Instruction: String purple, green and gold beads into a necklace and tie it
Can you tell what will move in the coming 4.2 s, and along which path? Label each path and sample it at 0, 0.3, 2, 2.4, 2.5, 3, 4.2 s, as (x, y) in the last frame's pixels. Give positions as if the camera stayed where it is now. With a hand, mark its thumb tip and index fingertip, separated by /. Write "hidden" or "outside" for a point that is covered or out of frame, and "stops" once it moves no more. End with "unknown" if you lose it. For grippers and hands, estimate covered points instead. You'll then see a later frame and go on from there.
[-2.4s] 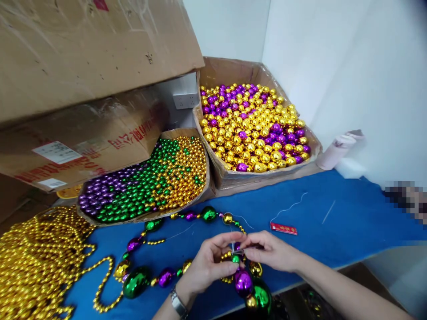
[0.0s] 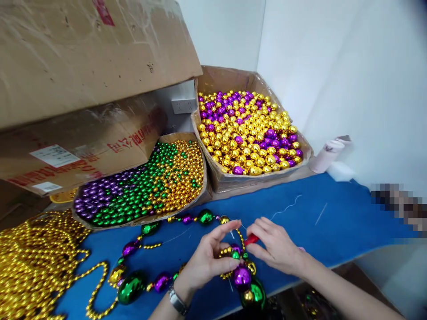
purple, green and gold bead necklace: (190, 258) (181, 250) hidden hidden hidden hidden hidden
red lighter: (252, 239) (272, 233) (280, 228) stops
white thread: (283, 210) (283, 210) (283, 210) (283, 210) (283, 210) (269, 205) (249, 232)
left hand: (241, 263)/(239, 224) (233, 211)/(223, 191) unknown
right hand: (249, 244)/(250, 239) (278, 233)/(275, 228) unknown

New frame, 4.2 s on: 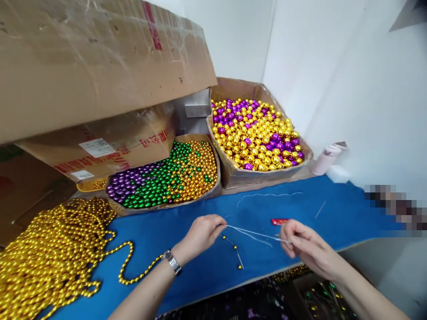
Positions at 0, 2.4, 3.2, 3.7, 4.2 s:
small gold bead strand: (130, 279) (130, 279) (139, 274) (134, 282) hidden
white thread: (257, 218) (276, 207) (276, 207) (276, 207) hidden
few loose gold beads: (235, 247) (235, 247) (240, 250) (236, 270) (76, 319)
left hand: (226, 227)/(228, 229) outside (234, 233)/(236, 238) (190, 226)/(194, 231) unknown
right hand: (290, 235)/(294, 244) (248, 257)/(248, 258) (240, 235)/(240, 236) (237, 268)/(235, 270) (90, 319)/(84, 319)

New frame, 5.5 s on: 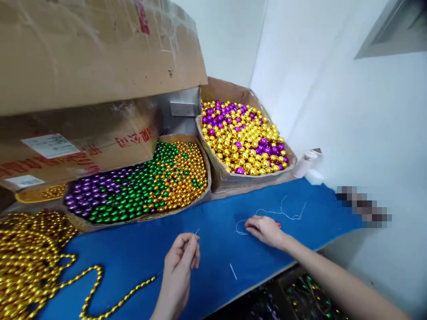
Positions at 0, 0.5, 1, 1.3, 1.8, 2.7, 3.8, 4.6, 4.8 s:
small gold bead strand: (113, 307) (120, 305) (103, 318) outside outside outside outside outside outside
white thread: (274, 212) (273, 211) (260, 214) (256, 216) (261, 225) (251, 236) (251, 238) (256, 240) (257, 241)
left hand: (197, 237)/(198, 242) (204, 239)/(204, 243) (197, 246)/(195, 248) (196, 249)/(193, 247) (200, 252)/(193, 236) (196, 254)/(197, 259) (196, 255)/(199, 262) (197, 249)/(198, 259) (197, 250)/(199, 260)
right hand: (249, 227)/(249, 227) (251, 231)/(251, 234) (209, 262)/(207, 268) (207, 265)/(204, 269) (205, 254)/(201, 257) (203, 262)/(197, 266) (204, 258)/(196, 256) (208, 229)/(207, 236) (213, 220)/(212, 224)

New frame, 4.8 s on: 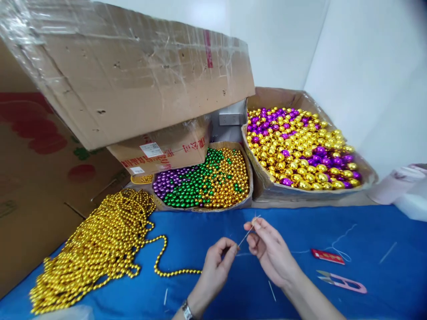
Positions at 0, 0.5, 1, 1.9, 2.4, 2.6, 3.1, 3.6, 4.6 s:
small gold bead strand: (168, 274) (174, 260) (219, 260) (218, 294) (222, 297) (224, 297) (224, 295) (226, 246) (302, 218)
white thread: (304, 252) (303, 256) (341, 253) (308, 252) (306, 256) (307, 255) (306, 255) (331, 247) hidden
left hand: (237, 245)/(238, 255) (228, 256)/(227, 237) (206, 276)/(208, 275) (177, 294)/(179, 294) (168, 300)/(170, 297) (168, 294)/(168, 296) (165, 294)/(167, 299) (176, 256)/(180, 257) (177, 233)/(178, 232)
right hand: (255, 222)/(253, 225) (234, 248)/(221, 245) (254, 242)/(262, 245) (279, 285)/(289, 297) (279, 290)/(290, 301) (278, 291)/(289, 301) (277, 291)/(288, 301) (276, 242)/(283, 249) (322, 208)/(323, 203)

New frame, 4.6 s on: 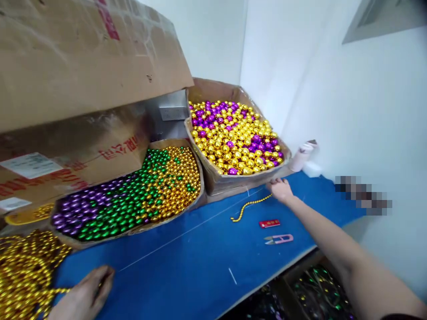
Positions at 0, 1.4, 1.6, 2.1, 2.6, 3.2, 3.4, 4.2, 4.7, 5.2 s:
pink thread snips: (279, 239) hidden hidden (232, 254) (343, 299) (306, 276) (302, 274) (299, 232) stops
small gold bead strand: (250, 204) (274, 194) (274, 194) (274, 194) (274, 197) (273, 198) (275, 197) (268, 200) (261, 216) (259, 217)
long metal needle: (302, 203) (302, 203) (302, 203) (302, 203) (302, 203) (302, 203) (302, 203) (302, 203) (279, 215) (236, 238)
left hand: (111, 277)/(113, 275) (127, 257)/(126, 259) (138, 252)/(139, 253) (198, 230)/(200, 226) (279, 263)/(278, 267) (291, 264)/(290, 270) (294, 265)/(293, 272) (230, 189)/(229, 190) (217, 219)/(215, 220) (227, 238)/(227, 238)
right hand: (264, 190)/(263, 185) (231, 214)/(231, 206) (234, 215)/(234, 209) (236, 256)/(232, 253) (334, 309)/(341, 315) (313, 281)/(307, 279) (307, 277)/(306, 280) (303, 216)/(300, 208) (300, 205)/(297, 206) (253, 247)/(248, 251)

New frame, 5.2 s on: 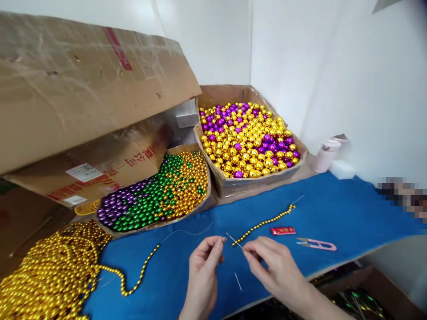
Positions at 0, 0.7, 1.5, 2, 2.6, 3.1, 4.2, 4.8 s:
long metal needle: (236, 243) (234, 247) (233, 247) (232, 248) (233, 246) (232, 247) (233, 248) (230, 251)
right hand: (249, 254)/(244, 257) (246, 257)/(241, 262) (245, 258)/(239, 263) (243, 258)/(239, 264) (244, 258)/(240, 263) (244, 258)/(240, 265) (244, 259)/(240, 265) (239, 262)/(234, 262)

